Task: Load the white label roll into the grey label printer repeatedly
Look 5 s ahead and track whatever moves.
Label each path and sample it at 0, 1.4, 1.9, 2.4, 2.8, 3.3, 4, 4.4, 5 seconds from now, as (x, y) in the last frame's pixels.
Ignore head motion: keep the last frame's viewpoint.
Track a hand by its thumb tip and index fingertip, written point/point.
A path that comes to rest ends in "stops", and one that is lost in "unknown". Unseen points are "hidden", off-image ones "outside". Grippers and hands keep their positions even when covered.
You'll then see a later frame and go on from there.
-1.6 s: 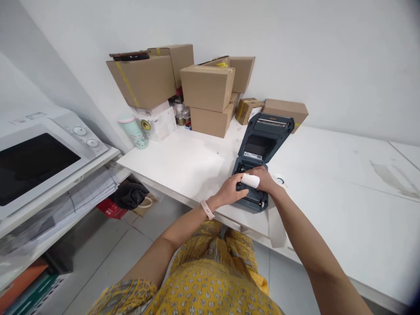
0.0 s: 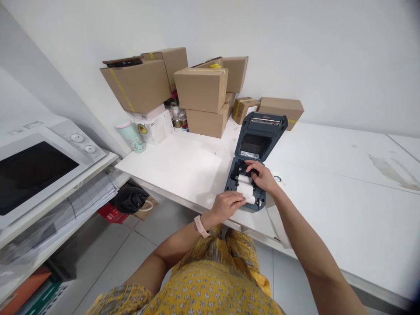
grey label printer: (250, 165) (250, 165) (250, 165) (250, 165) (250, 165) (250, 165) (250, 178) stops
left hand: (246, 202)/(246, 201) (245, 206)/(251, 194) (242, 203)/(252, 194) (243, 202)/(251, 195) (241, 202)/(251, 195) (245, 209)/(248, 210) (246, 216)/(249, 215) (249, 216)/(247, 197) (237, 209)/(237, 202)
right hand: (254, 176)/(247, 173) (254, 175)/(249, 175) (254, 175)/(248, 174) (253, 174)/(248, 174) (252, 173)/(247, 173) (296, 119)/(298, 112) (262, 200)/(259, 186) (263, 208)/(257, 192) (268, 205)/(259, 192)

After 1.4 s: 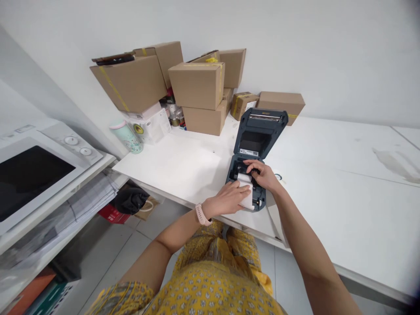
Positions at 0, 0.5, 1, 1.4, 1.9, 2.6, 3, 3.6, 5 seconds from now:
grey label printer: (251, 163) (251, 163) (251, 163) (251, 163) (251, 163) (249, 178) stops
left hand: (244, 207)/(251, 194) (241, 204)/(252, 194) (242, 203)/(251, 195) (240, 203)/(251, 195) (245, 210)/(248, 210) (246, 217)/(248, 217) (249, 217)/(246, 198) (236, 211)/(236, 203) (219, 186)/(223, 194)
right hand: (253, 174)/(248, 174) (253, 174)/(247, 173) (253, 173)/(247, 173) (252, 172)/(247, 173) (297, 115)/(298, 107) (262, 200)/(258, 187) (263, 209)/(256, 192) (268, 205)/(258, 193) (249, 189)/(244, 184)

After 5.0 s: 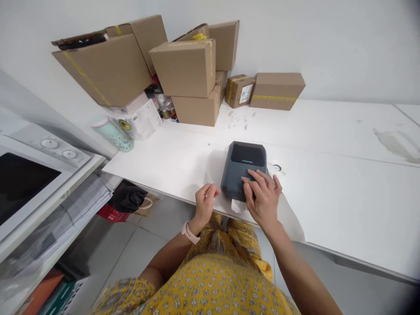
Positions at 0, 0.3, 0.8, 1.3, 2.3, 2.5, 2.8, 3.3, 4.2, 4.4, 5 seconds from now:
grey label printer: (245, 171) (245, 172) (248, 169) (247, 157) (248, 155) (248, 156) (248, 156) (247, 155) (247, 156) (246, 155) (245, 153)
large white label roll: (276, 170) (276, 170) (276, 170) (276, 170) (276, 170) (276, 170) (276, 170) (276, 170) (294, 171) (279, 170) (242, 168)
small white label roll: hidden hidden (242, 176) (242, 175) (241, 173) (249, 170) (325, 178) (298, 194) stops
left hand: (215, 185)/(219, 193) (228, 191)/(223, 174) (235, 178)/(236, 167) (241, 199)/(247, 198) (231, 170)/(226, 153) (227, 171)/(224, 153) stops
right hand: (247, 186)/(242, 180) (257, 198)/(261, 182) (269, 176)/(289, 155) (263, 130)/(288, 107) (242, 175)/(239, 172) (248, 175)/(245, 170) (317, 187)/(308, 168) (298, 191)/(302, 176) (285, 175)/(286, 159) unknown

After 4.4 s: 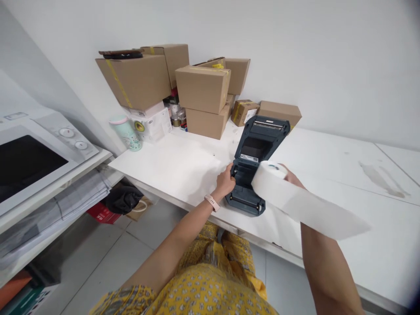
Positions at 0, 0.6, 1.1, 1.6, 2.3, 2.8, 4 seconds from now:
grey label printer: (250, 167) (250, 165) (250, 166) (251, 167) (252, 166) (252, 165) (250, 181)
large white label roll: (279, 184) (245, 178) (244, 178) (247, 179) (249, 180) (249, 179) hidden
left hand: (231, 179)/(233, 163) (230, 179)/(232, 164) (231, 178)/(234, 166) (232, 178)/(235, 166) (232, 178)/(236, 166) (243, 190)/(248, 190) (238, 231)/(249, 227)

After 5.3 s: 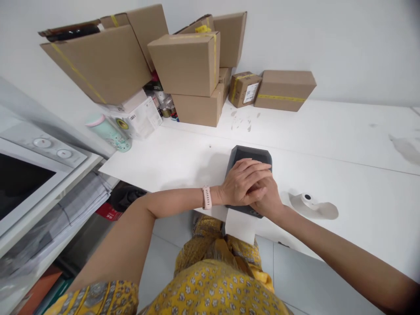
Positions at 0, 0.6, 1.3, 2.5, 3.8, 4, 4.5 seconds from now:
grey label printer: (249, 175) (248, 183) (248, 182) (250, 183) (250, 160) (250, 157) (251, 161)
large white label roll: hidden hidden hidden hidden (241, 176) (248, 181) (288, 181)
left hand: (265, 187)/(273, 174) (243, 226)/(240, 232) (225, 220)/(227, 226) (219, 194)/(224, 180) (230, 176)/(229, 175) stops

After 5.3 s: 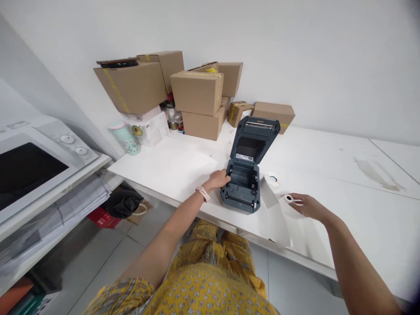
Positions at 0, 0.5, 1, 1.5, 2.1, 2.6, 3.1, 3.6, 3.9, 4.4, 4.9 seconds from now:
grey label printer: (245, 166) (246, 168) (246, 166) (246, 167) (246, 166) (246, 166) (246, 166) (246, 166) (246, 166) (245, 167) (244, 177)
small white label roll: (289, 202) (301, 199) (241, 180) (239, 180) (239, 183) (239, 182) (240, 180) (240, 180) (240, 180) (240, 182) hidden
left hand: (228, 178)/(227, 178) (228, 178)/(228, 178) (228, 178)/(227, 177) (229, 178)/(228, 175) (232, 191)/(242, 189) (240, 202)/(246, 203) (242, 203)/(248, 203) (243, 204)/(247, 202) (239, 203)/(247, 204) (237, 213)/(244, 212) (236, 218)/(242, 216)
right hand: (288, 205)/(284, 201) (301, 191)/(297, 192) (245, 178)/(240, 174) (243, 181)/(239, 177) (238, 182)/(235, 179) (244, 179)/(235, 178) (249, 179)/(235, 166) (248, 178)/(233, 168) (247, 176)/(233, 168) (271, 130)/(267, 120) (261, 181)/(253, 170)

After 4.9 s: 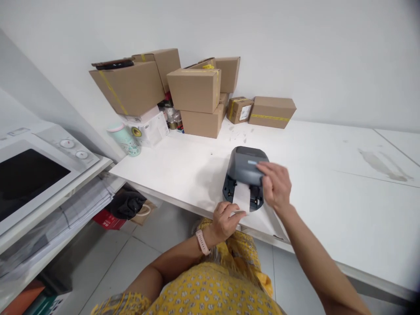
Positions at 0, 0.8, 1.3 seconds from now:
left hand: (240, 216)/(246, 213) (242, 208)/(246, 195) (245, 206)/(240, 216)
right hand: (264, 177)/(255, 166) (259, 200)/(248, 187) (261, 198)/(255, 185)

